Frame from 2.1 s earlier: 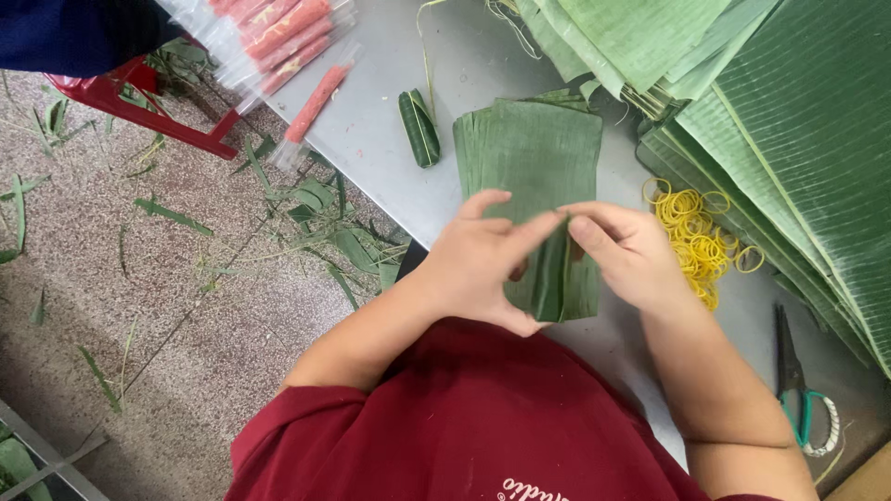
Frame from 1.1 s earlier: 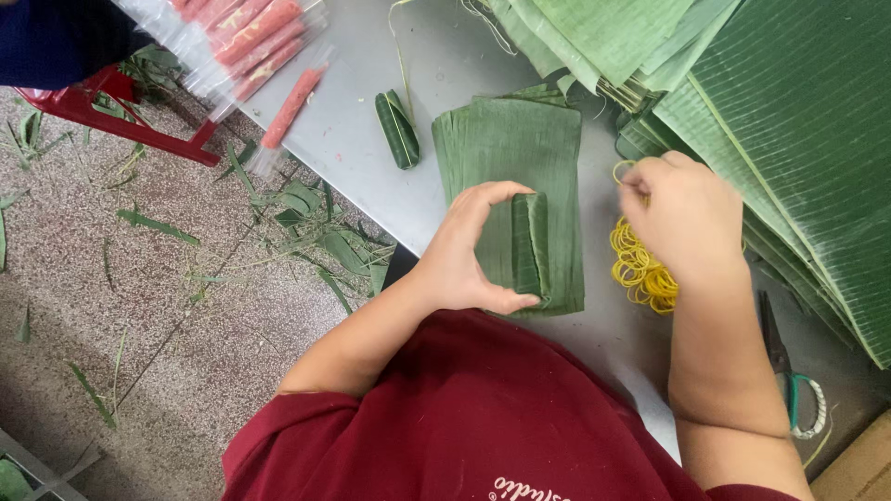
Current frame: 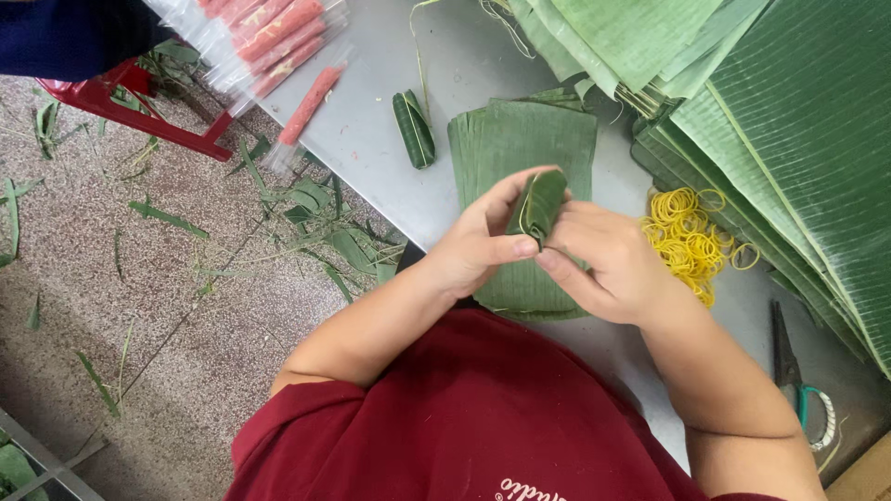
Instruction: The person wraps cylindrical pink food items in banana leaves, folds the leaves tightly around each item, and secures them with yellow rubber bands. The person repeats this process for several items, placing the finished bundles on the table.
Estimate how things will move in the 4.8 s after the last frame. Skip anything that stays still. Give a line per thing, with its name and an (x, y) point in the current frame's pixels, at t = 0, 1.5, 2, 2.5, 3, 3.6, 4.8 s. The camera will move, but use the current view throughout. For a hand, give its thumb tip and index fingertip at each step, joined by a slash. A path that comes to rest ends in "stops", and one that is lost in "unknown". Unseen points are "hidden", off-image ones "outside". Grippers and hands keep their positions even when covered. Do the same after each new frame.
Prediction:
rolled banana leaf bundle: (537, 209) (448, 200) (384, 119) (392, 142) stops
yellow rubber band: (525, 209) hidden hidden (385, 130) stops
light green banana leaf piece: (633, 35) (633, 35) (623, 30) (497, 81) (710, 112) (558, 171) (438, 142)
large light green banana leaf: hidden hidden hidden hidden hidden (659, 24) (616, 12)
left hand: (531, 243)/(552, 168) (458, 249)/(449, 158) (442, 156)/(400, 94) (457, 116)/(474, 112) (88, 229)/(139, 152) (518, 192)/(539, 198) (469, 156)/(459, 105)
right hand: (538, 260)/(546, 251) (577, 164)/(571, 150) outside/(661, 16) (571, 149)/(563, 133) (774, 80)/(754, 68) (610, 149)/(571, 169) (657, 77)/(653, 64)

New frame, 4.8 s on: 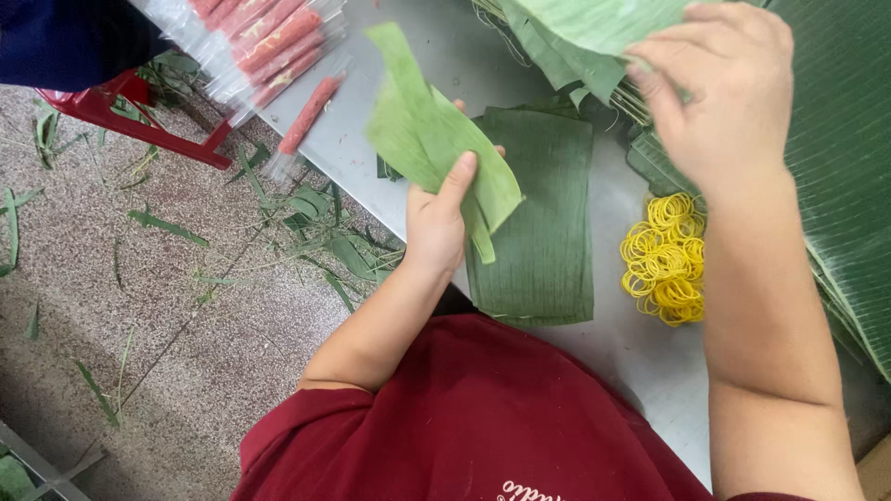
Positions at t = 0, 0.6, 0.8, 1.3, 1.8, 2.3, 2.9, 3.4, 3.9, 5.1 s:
light green banana leaf piece: (439, 146) (478, 230) (423, 219) (446, 223) (433, 283) (501, 268) (527, 217) (525, 210) (522, 200) (530, 182)
large light green banana leaf: (613, 17) (509, 91) (506, 84) (531, 103) (736, 32) (718, 44) stops
torn banana leaf strip: hidden hidden hidden hidden (436, 126) (514, 213) (518, 216) (543, 209) (542, 211) (553, 195)
pink meat stick in plastic: (308, 116) (308, 116) (308, 116) (308, 116) (308, 116) (308, 116) (308, 116) (344, 115) (528, 242) hidden
left hand: (470, 160)/(459, 110) (441, 155)/(430, 133) (395, 130)/(398, 105) (412, 139)/(433, 118) (469, 215)/(482, 195) (513, 207)/(529, 201) (492, 220)/(486, 196) (353, 127)/(339, 110) (497, 232)/(513, 224) (532, 240)/(535, 222)
right hand: (654, 80)/(650, 67) (590, 101)/(571, 123) (601, 134)/(576, 185) (646, 123)/(637, 129) (629, 29)/(569, 41) (515, 320)/(507, 258) (575, 239)/(571, 220) (517, 285)/(508, 247) (557, 261)/(549, 257) (548, 242)/(551, 217)

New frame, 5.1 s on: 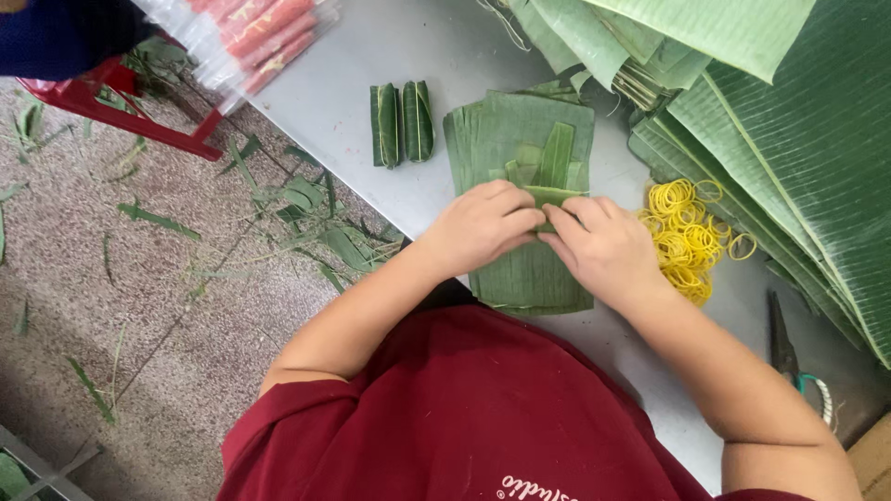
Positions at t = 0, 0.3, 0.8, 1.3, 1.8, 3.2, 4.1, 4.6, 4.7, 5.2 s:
dark banana leaf wrapper: (526, 250) (526, 250) (526, 250) (526, 250) (551, 191) (549, 192) (541, 105) (546, 200) (539, 200) (553, 228)
light green banana leaf piece: (529, 174) (543, 150) (545, 201) (520, 233) (521, 236) hidden hidden hidden hidden hidden
torn banana leaf strip: (553, 188) (561, 164) (555, 180) (541, 222) (543, 223) (547, 177) hidden hidden hidden hidden
left hand: (531, 234)/(534, 216) (543, 200)/(543, 184) (540, 217)/(538, 192) (525, 313)/(531, 290) (513, 309)/(521, 293) (542, 206)/(534, 199) (532, 137)/(529, 73) (542, 225)/(559, 177) (533, 225)/(548, 189) (542, 225)/(546, 186)
right hand: (547, 236)/(551, 210) (556, 215)/(558, 191) (556, 228)/(555, 212) (558, 266)/(547, 243) (563, 309)/(546, 248) (553, 224)/(556, 200) (545, 134)/(551, 86) (564, 211)/(551, 152) (556, 232)/(565, 152) (536, 277)/(552, 195)

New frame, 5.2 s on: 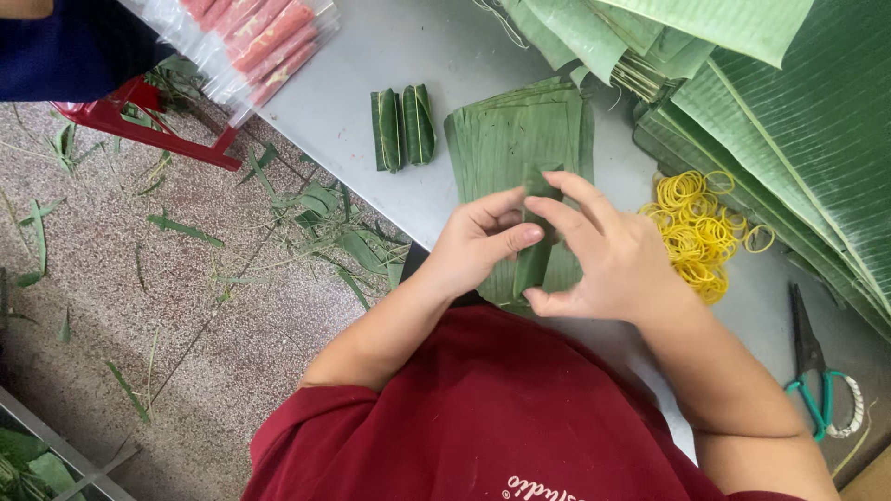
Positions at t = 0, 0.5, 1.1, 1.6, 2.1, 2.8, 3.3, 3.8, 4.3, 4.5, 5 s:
dark banana leaf wrapper: (535, 237) (524, 236) (544, 253) (553, 254) (540, 261) (547, 274) (549, 258) (544, 259) (535, 239) (520, 251) (526, 228)
yellow rubber band: hidden hidden hidden hidden hidden hidden hidden hidden (557, 241) (560, 234) (535, 241)
left hand: (533, 230)/(538, 189) (521, 292)/(521, 188) (522, 250)/(564, 219) (531, 264)/(562, 232) (532, 272)/(544, 207) (539, 308)/(538, 223) (551, 310)/(538, 203) (542, 312)/(540, 202) (513, 298)/(549, 194) (498, 305)/(544, 194) (526, 279)/(523, 180)
right hand: (526, 284)/(536, 202) (534, 273)/(520, 220) (543, 255)/(531, 232) (535, 257)/(530, 238) (534, 276)/(532, 234) (550, 235)/(540, 219) (716, 179)/(716, 174) (720, 176)/(710, 174) (559, 255)/(567, 248) (589, 224)/(576, 221) (554, 293)/(545, 269)

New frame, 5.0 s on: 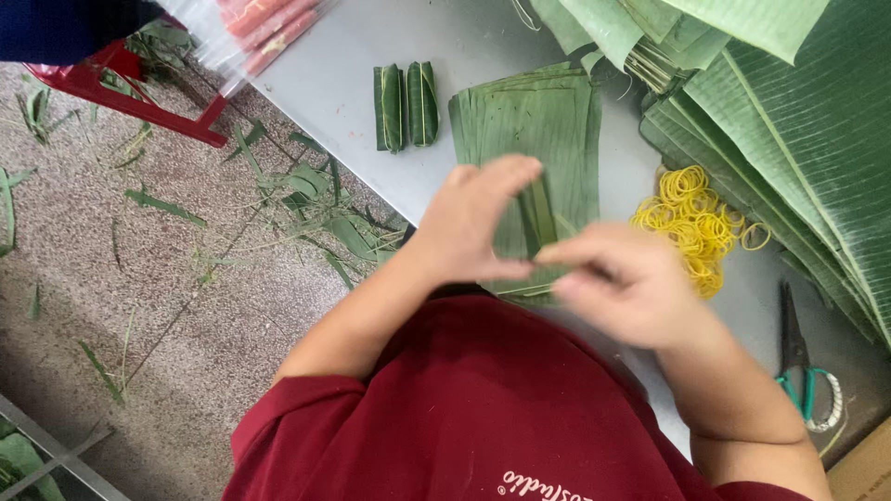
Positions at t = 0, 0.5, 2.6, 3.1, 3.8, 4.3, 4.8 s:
dark banana leaf wrapper: (536, 216) (442, 147) (380, 123) stops
yellow rubber band: (546, 230) (490, 232) (377, 123) stops
large light green banana leaf: (752, 21) (752, 21) (614, 80) (814, 9) (743, 6) stops
torn banana leaf strip: hidden hidden hidden (305, 100) (525, 292) (581, 161) (549, 185)
bunch of wrapped pink meat sticks: (267, 21) (267, 21) (267, 21) (267, 21) (267, 21) (243, 23) (348, 42)
left hand: (531, 268)/(536, 165) (471, 193)/(471, 129) (485, 101)/(511, 86) (379, 177)/(401, 157) (545, 255)/(555, 238) (367, 84)/(330, 37) (366, 64)/(318, 10)
right hand: (563, 283)/(554, 259) (538, 313)/(539, 305) (602, 133)/(581, 131) (617, 45)/outside (539, 257)/(558, 223) (573, 234)/(554, 216) (539, 257)/(515, 241)

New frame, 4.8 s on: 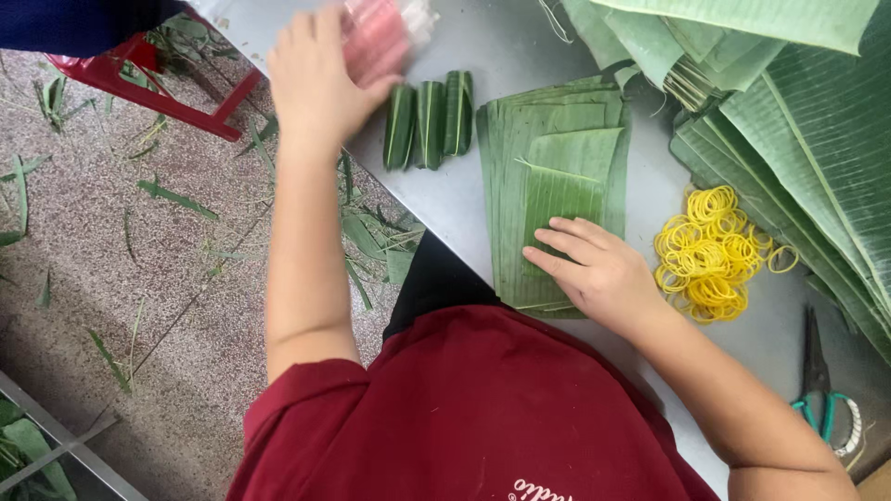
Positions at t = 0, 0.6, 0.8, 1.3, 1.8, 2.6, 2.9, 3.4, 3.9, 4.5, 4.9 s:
pink meat stick in plastic: hidden (490, 127) (548, 216) (562, 232) (556, 220) (562, 242) (566, 242) hidden hidden hidden hidden
dark banana leaf wrapper: (518, 202) (518, 202) (518, 202) (518, 202) (518, 202) (518, 202) (518, 202) (518, 202) (572, 237) (576, 226) (579, 223)
left hand: (388, 64)/(345, 8) (481, 143)/(475, 121) (519, 210)/(537, 194) (535, 235)/(516, 237) (542, 225)/(550, 195) (542, 258)/(556, 236) (546, 264)/(555, 229) (552, 250)/(557, 231) (544, 304)/(552, 281) (556, 222)/(551, 210) (550, 232)/(549, 212)
right hand: (551, 265)/(529, 248) (555, 270)/(557, 212) (599, 239)/(577, 227) (591, 240)/(605, 245) (579, 240)/(572, 215) (575, 259)/(571, 241) (579, 269)/(576, 244) (576, 243)/(576, 221) (586, 227)/(578, 201) (576, 241)/(585, 215) (571, 234)/(574, 208)

